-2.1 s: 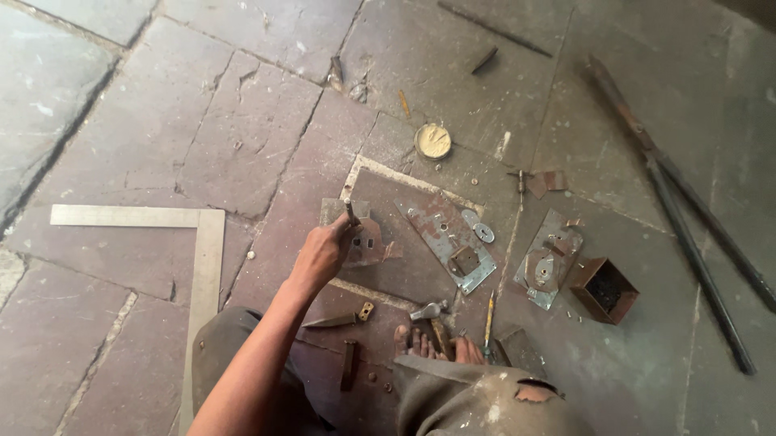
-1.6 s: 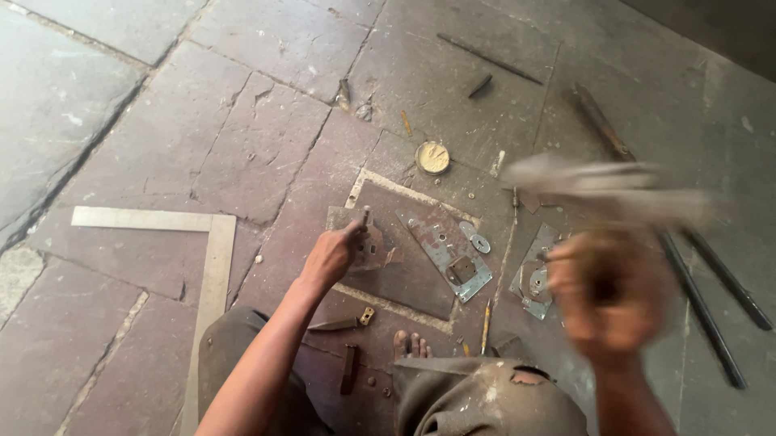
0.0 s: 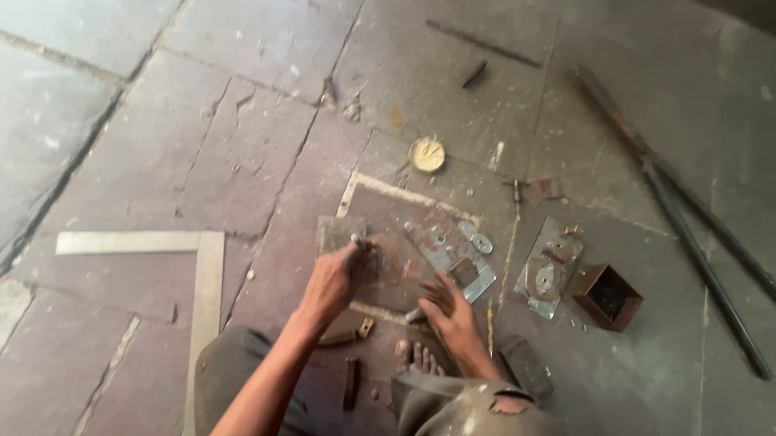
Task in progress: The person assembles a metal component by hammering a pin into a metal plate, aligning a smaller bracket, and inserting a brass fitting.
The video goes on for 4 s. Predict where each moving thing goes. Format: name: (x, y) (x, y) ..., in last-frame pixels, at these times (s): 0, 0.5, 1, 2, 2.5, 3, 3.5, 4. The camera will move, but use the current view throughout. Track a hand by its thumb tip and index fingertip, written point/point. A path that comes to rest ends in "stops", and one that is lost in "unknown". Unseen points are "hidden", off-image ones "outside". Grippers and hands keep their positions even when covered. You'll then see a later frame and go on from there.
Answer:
wooden-handled hammer: (436, 329) (407, 217) (409, 223) hidden hidden hidden hidden hidden
left hand: (367, 255)/(371, 245) (329, 224)/(329, 218) (354, 247)/(355, 240) (342, 239)/(352, 223) (343, 242)/(351, 229) (358, 267)/(366, 254) (346, 269)/(348, 263) (342, 341)/(341, 335)
right hand: (424, 303)/(438, 273) (387, 252)/(380, 248) (390, 252)/(387, 243) (433, 247)/(423, 209) (422, 259)/(406, 218) (449, 318)/(451, 280) (398, 252)/(406, 226) (382, 250)/(377, 249)

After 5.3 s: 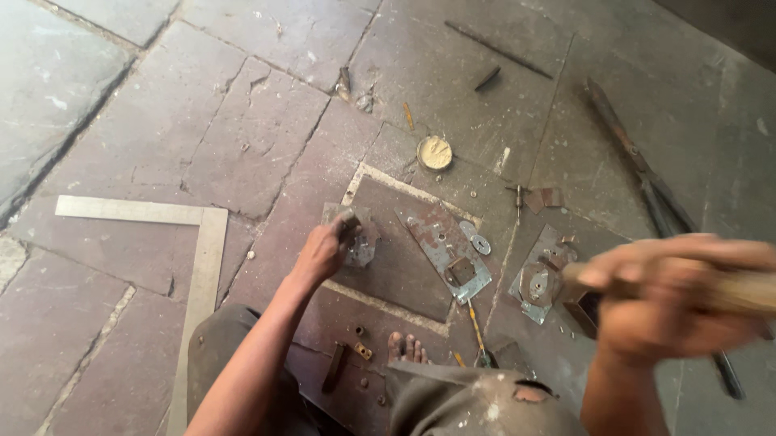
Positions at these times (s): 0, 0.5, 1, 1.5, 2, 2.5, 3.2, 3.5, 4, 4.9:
left hand: (355, 230)/(355, 219) (358, 236)/(353, 223) (356, 234)/(351, 226) (359, 240)/(356, 224) (354, 278)/(344, 262) (366, 263)/(359, 207) (369, 256)/(352, 203) (370, 252)/(352, 200) (362, 242)/(353, 210) (332, 228)/(322, 230)
right hand: (663, 277)/(667, 263) (427, 303)/(437, 292) (597, 269)/(610, 263) (438, 293)/(446, 279) (440, 298)/(455, 293) (415, 297)/(424, 290) (412, 269)/(423, 262) (413, 269)/(424, 266) (410, 269)/(423, 266) (397, 271)/(390, 236)

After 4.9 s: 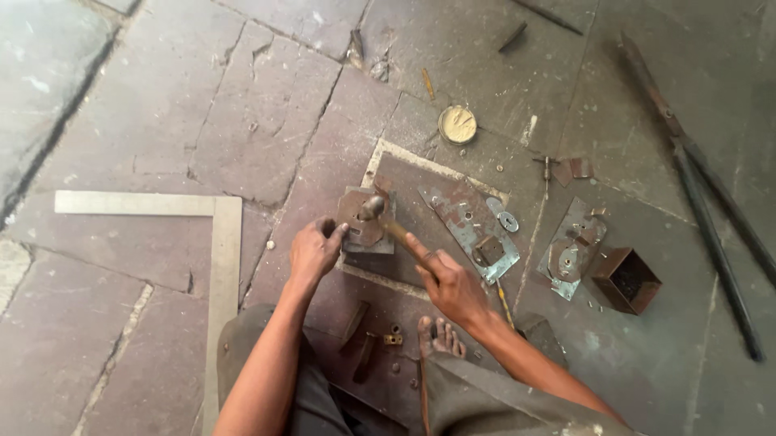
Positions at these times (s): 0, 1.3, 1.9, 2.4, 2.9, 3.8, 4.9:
left hand: (345, 227)/(334, 228) (341, 232)/(332, 235) (336, 236)/(349, 216) (372, 252)/(353, 194) (347, 232)/(348, 224) (390, 290)/(402, 293) (395, 290)/(405, 288)
right hand: (419, 272)/(411, 236) (414, 271)/(409, 240) (452, 267)/(462, 227) (433, 290)/(434, 253) (418, 343)/(407, 323) (409, 315)/(409, 295) (557, 273)/(572, 264)

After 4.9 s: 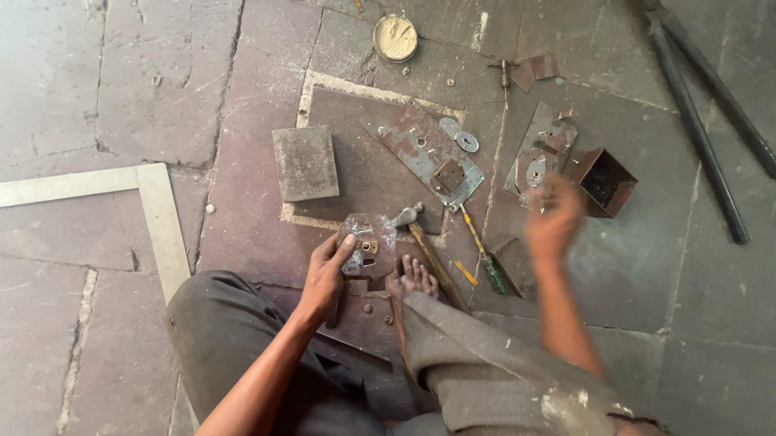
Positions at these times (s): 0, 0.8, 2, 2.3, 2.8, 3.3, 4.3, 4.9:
left hand: (354, 238)/(366, 232) (346, 238)/(361, 229) (369, 254)/(358, 227) (349, 239)/(364, 229) (350, 238)/(363, 228) (353, 238)/(362, 230) (341, 233)/(360, 237) (346, 238)/(356, 237)
right hand: (529, 194)/(544, 183) (585, 214)/(585, 210) (411, 232)/(408, 225) (368, 255)/(377, 229) (398, 241)/(393, 222) (401, 235)/(395, 227) (367, 260)/(368, 238) (377, 256)/(377, 243)

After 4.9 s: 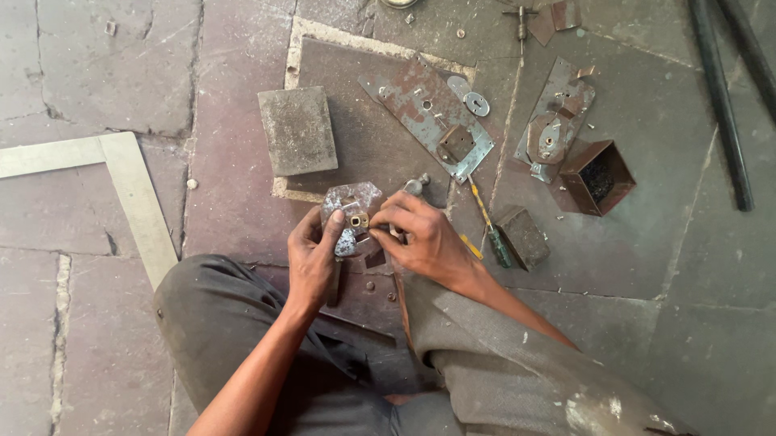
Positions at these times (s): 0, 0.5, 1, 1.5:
right hand: (375, 237)/(374, 222) (373, 226)/(376, 216) (374, 220)/(379, 211) (371, 226)/(375, 214)

